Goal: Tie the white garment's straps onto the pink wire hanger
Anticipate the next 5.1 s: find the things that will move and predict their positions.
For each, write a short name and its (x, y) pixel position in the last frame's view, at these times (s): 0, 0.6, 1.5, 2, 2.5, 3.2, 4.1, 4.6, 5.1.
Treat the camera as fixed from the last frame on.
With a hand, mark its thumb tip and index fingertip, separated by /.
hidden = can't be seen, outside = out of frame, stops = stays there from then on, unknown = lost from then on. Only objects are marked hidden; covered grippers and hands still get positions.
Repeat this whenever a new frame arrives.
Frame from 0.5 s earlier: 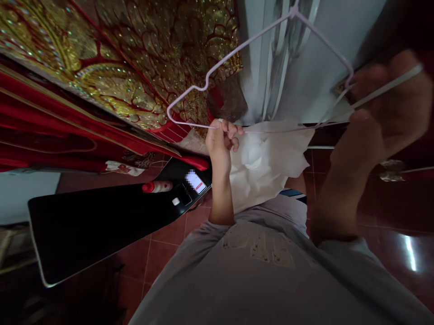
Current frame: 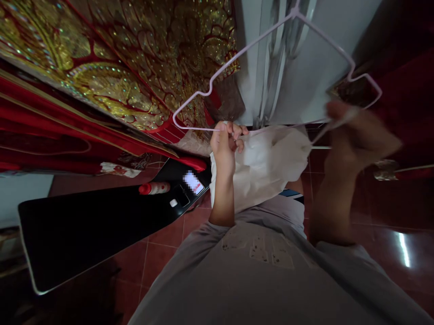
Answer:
pink wire hanger: (283, 79) (287, 84) (293, 80) (299, 80) (289, 82) stops
white strappy garment: (261, 166) (254, 168) (252, 168) (253, 167) (254, 167) (259, 165) (255, 167) (256, 166) (251, 170)
left hand: (224, 117)/(231, 134) (221, 136)/(225, 128) (212, 105)/(213, 99) (218, 107)/(207, 110) (212, 119)/(213, 121) (209, 117)/(215, 123) (230, 120)/(215, 124) (230, 126)/(235, 136) (220, 128)/(223, 122)
right hand: (334, 117)/(341, 105) (285, 136)/(277, 137) (278, 138)/(277, 124) (285, 134)/(282, 123) (276, 143)/(277, 124) (352, 90)/(370, 74) (273, 138)/(266, 129) (268, 138)/(262, 128) (273, 135)/(266, 133)

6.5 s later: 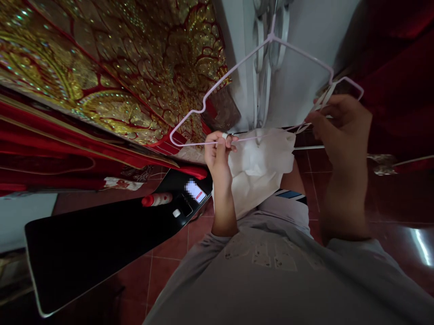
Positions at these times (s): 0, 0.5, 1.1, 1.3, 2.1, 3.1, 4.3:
pink wire hanger: (269, 94) (266, 94) (271, 96) (277, 94) (280, 89) (281, 90) (277, 92)
white strappy garment: (255, 168) (255, 170) (263, 167) (261, 168) (247, 172) (246, 171) (253, 169)
left hand: (224, 135)/(224, 139) (221, 134)/(223, 139) (225, 136)/(227, 139) (230, 136)/(232, 138) (189, 147)/(178, 136) (202, 140)/(190, 133) (208, 135)/(214, 139)
right hand: (306, 117)/(313, 106) (306, 121)/(309, 123) (407, 96)/outside (310, 125)/(314, 115) (285, 131)/(282, 123) (281, 133)/(280, 123) (334, 108)/(349, 93)

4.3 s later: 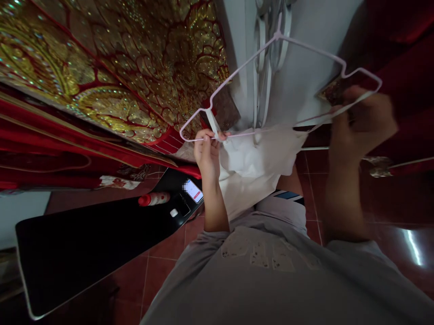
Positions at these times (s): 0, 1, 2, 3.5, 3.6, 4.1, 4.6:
pink wire hanger: (278, 92) (274, 93) (276, 94) (268, 97) stops
left hand: (208, 134)/(214, 138) (213, 131)/(206, 135) (223, 144)/(227, 145) (203, 133)/(218, 143) (203, 134)/(218, 143) (203, 136)/(217, 143) (205, 137)/(220, 143)
right hand: (334, 110)/(350, 95) (334, 91)/(338, 83) (259, 143)/(254, 133) (319, 113)/(322, 107) (315, 114)/(319, 112) (346, 100)/(364, 66) (352, 89)/(392, 54)

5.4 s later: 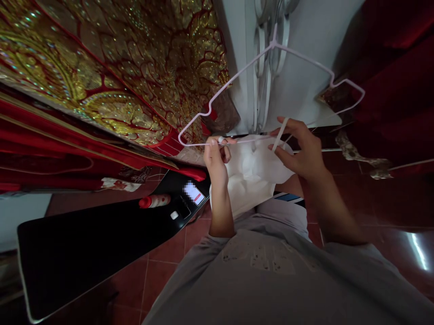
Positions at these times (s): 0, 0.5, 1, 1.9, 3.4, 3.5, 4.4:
pink wire hanger: (273, 99) (282, 96) (282, 95) (286, 95) (274, 103) stops
white strappy garment: (251, 173) (250, 174) (247, 175) (248, 175) (260, 172) (259, 171) (250, 176)
left hand: (212, 138)/(225, 145) (209, 150)/(207, 139) (197, 150)/(185, 142) (221, 127)/(210, 117) (217, 135)/(219, 138) stops
right hand: (269, 149)/(279, 120) (278, 144)/(294, 110) (279, 143)/(293, 109) (280, 143)/(293, 114) (345, 87)/(349, 83) (327, 95)/(339, 90) (268, 149)/(262, 142)

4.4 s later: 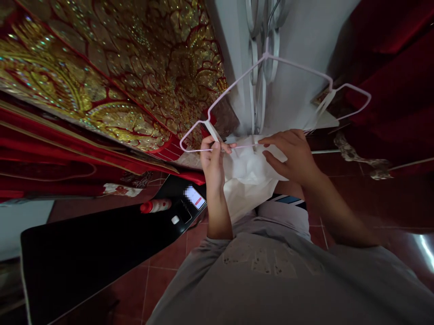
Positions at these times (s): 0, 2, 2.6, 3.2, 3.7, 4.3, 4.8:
pink wire hanger: (270, 107) (257, 108) (259, 108) (264, 107) (265, 108) (273, 105) (276, 103)
white strappy garment: (248, 179) (253, 173) (254, 173) (259, 172) (262, 172) (249, 179) (245, 179)
left hand: (218, 142)/(218, 141) (222, 143)/(225, 148) (224, 144)/(228, 148) (227, 146)/(230, 149) (227, 145)/(231, 149) (211, 151)/(214, 143) (200, 153)/(186, 140)
right hand: (265, 152)/(260, 146) (309, 124)/(303, 121) (311, 126)/(308, 125) (345, 100)/(387, 67) (316, 108)/(302, 95) (295, 135)/(279, 129) (295, 135)/(279, 132)

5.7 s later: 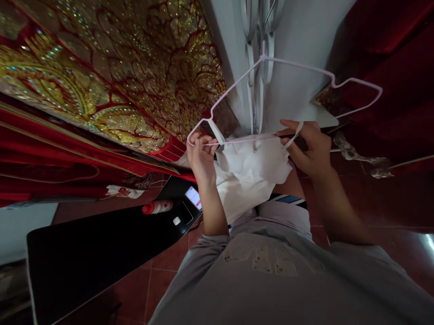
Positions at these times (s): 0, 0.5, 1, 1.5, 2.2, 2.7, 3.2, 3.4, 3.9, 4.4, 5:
pink wire hanger: (273, 105) (268, 104) (266, 104) (264, 105) (268, 103) (268, 104) (272, 101) (268, 104) (259, 106) stops
left hand: (199, 137)/(198, 135) (209, 140)/(204, 145) (211, 141)/(203, 145) (213, 141)/(204, 144) (212, 144)/(208, 145) (225, 151)/(230, 150) (192, 152)/(176, 142) (203, 147)/(198, 143) (218, 143)/(219, 144) stops
right hand: (282, 141)/(280, 121) (336, 117)/(345, 107) (333, 99)/(341, 97) (314, 102)/(319, 91) (259, 152)/(251, 140) (262, 146)/(253, 142) (266, 145)/(263, 140) (263, 147)/(257, 140) (291, 143)/(286, 140) (291, 136)/(298, 132) (285, 134)/(289, 138)

